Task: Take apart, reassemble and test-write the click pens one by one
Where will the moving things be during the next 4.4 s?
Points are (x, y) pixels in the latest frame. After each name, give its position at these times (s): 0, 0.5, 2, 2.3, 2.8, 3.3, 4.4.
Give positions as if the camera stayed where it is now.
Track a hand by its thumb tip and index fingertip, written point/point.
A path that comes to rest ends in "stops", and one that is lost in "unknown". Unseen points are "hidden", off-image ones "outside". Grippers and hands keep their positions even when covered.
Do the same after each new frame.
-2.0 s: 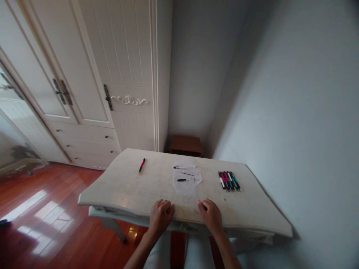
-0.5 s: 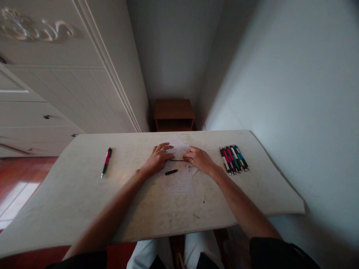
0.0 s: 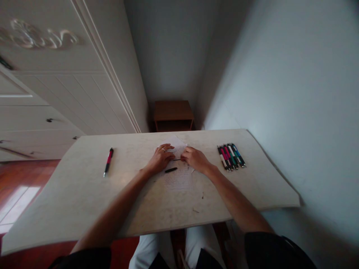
white click pen barrel: hidden hidden (167, 152) (166, 153) (166, 153) (166, 154) (162, 144)
thin ink refill: (176, 160) (177, 161) (181, 150) (179, 151) (179, 152) (179, 153) (188, 146)
left hand: (173, 157)/(175, 158) (174, 159)/(176, 158) (172, 153)/(171, 152) (171, 153)/(171, 152) (171, 153)/(171, 152) (172, 155)/(172, 152) (162, 146)/(163, 146)
right hand: (182, 158)/(182, 161) (182, 158)/(182, 161) (186, 151)/(183, 150) (185, 153)/(181, 151) (185, 153)/(181, 152) (184, 154)/(180, 152) (191, 147)/(189, 147)

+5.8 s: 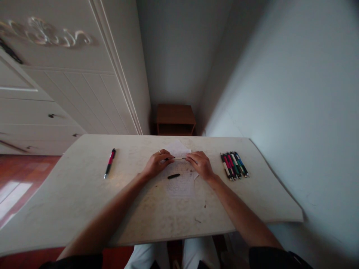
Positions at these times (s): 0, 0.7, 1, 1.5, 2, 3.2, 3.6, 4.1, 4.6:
white click pen barrel: (172, 159) (173, 160) (173, 160) (173, 158) (168, 152) (171, 155) (172, 156) (175, 158) (175, 157)
thin ink refill: (184, 158) (184, 159) (185, 159) (186, 158) (181, 147) (183, 154) (184, 155) (185, 158) (186, 158)
left hand: (173, 160)/(174, 158) (174, 161)/(175, 159) (174, 162)/(176, 161) (174, 159)/(174, 159) (167, 152)/(168, 153) (169, 156)/(169, 156) (170, 156)/(170, 157) stops
right hand: (187, 159)/(185, 156) (186, 160)/(185, 157) (186, 160)/(185, 157) (185, 161)/(184, 156) (196, 161)/(196, 153) (195, 155)/(193, 154) (194, 156)/(191, 155) (191, 159)/(188, 153) (189, 161)/(188, 152)

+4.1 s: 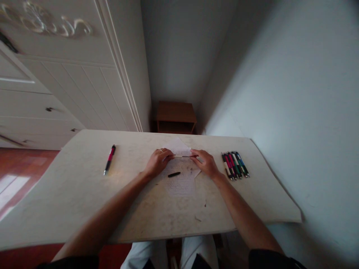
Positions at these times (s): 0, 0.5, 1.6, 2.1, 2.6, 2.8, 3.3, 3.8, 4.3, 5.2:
white click pen barrel: (176, 156) (176, 156) (168, 147) (169, 149) (170, 150) (169, 149) (170, 149) (173, 154) (173, 153) (175, 151)
thin ink refill: (186, 156) (187, 156) (181, 143) (182, 148) (182, 149) (182, 148) (183, 149) hidden hidden hidden
black pen grip section: (174, 174) (174, 174) (178, 167) (196, 149) (196, 148) (196, 148) (196, 148) (185, 155) (185, 154) (188, 151)
left hand: (173, 157)/(174, 157) (173, 156)/(174, 156) (166, 148)/(166, 148) (167, 150)/(167, 150) (168, 150)/(168, 150) (168, 150)/(168, 150) (168, 150)/(168, 151) (171, 153)/(171, 153) (172, 154)/(172, 154) (170, 152)/(170, 148)
right hand: (192, 158)/(190, 151) (190, 160)/(190, 151) (181, 168)/(180, 166) (201, 150)/(198, 149) (201, 150)/(198, 148) (201, 150)/(198, 148) (201, 150)/(198, 148) (190, 157)/(188, 155) (188, 156)/(187, 154) (192, 153)/(191, 153)

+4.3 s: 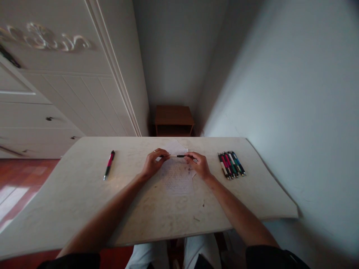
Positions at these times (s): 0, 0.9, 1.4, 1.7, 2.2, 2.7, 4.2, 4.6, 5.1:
left hand: (169, 157)/(169, 157) (167, 155)/(167, 151) (168, 154)/(168, 153) (167, 154)/(166, 148) (168, 156)/(167, 148) (169, 156)/(167, 149) (167, 154)/(168, 155) (166, 153)/(167, 152) (168, 155)/(167, 150)

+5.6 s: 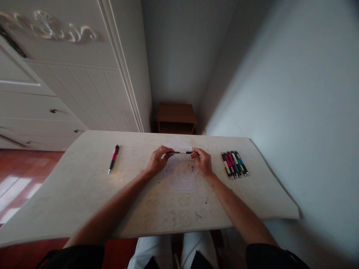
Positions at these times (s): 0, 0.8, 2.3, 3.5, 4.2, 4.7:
white click pen barrel: (179, 152) (173, 147) (175, 151) (178, 153) stops
black pen grip section: (190, 152) (185, 146) (187, 152) (190, 153) stops
small metal pen tip cone: (192, 167) hidden (195, 153) stops
left hand: (173, 153)/(174, 153) (167, 148)/(167, 147) (169, 152)/(169, 150) (173, 154)/(172, 154) stops
right hand: (193, 153)/(190, 153) (193, 162)/(194, 157) (196, 154)/(193, 152) stops

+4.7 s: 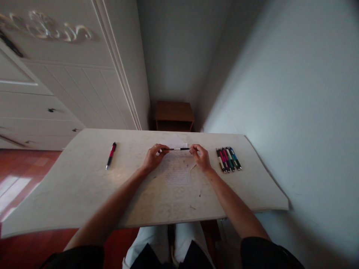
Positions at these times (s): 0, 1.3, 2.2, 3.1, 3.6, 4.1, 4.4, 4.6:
white click pen barrel: (174, 149) (174, 148) (174, 149) (156, 150) (156, 155) stops
black pen grip section: (185, 149) (185, 149) (185, 151) (158, 161) (159, 170) stops
small metal pen tip cone: (191, 149) (190, 150) (189, 152) (159, 168) (160, 177) stops
left hand: (168, 150)/(168, 149) (168, 149)/(169, 148) (170, 150)/(170, 147) (155, 139)/(157, 143) (156, 144)/(159, 146) (158, 146)/(162, 148) (156, 145)/(159, 147) (153, 144)/(154, 149)
right hand: (191, 149)/(190, 150) (191, 149)/(189, 151) (190, 151)/(188, 154) (195, 146)/(189, 153) (194, 148)/(188, 155) stops

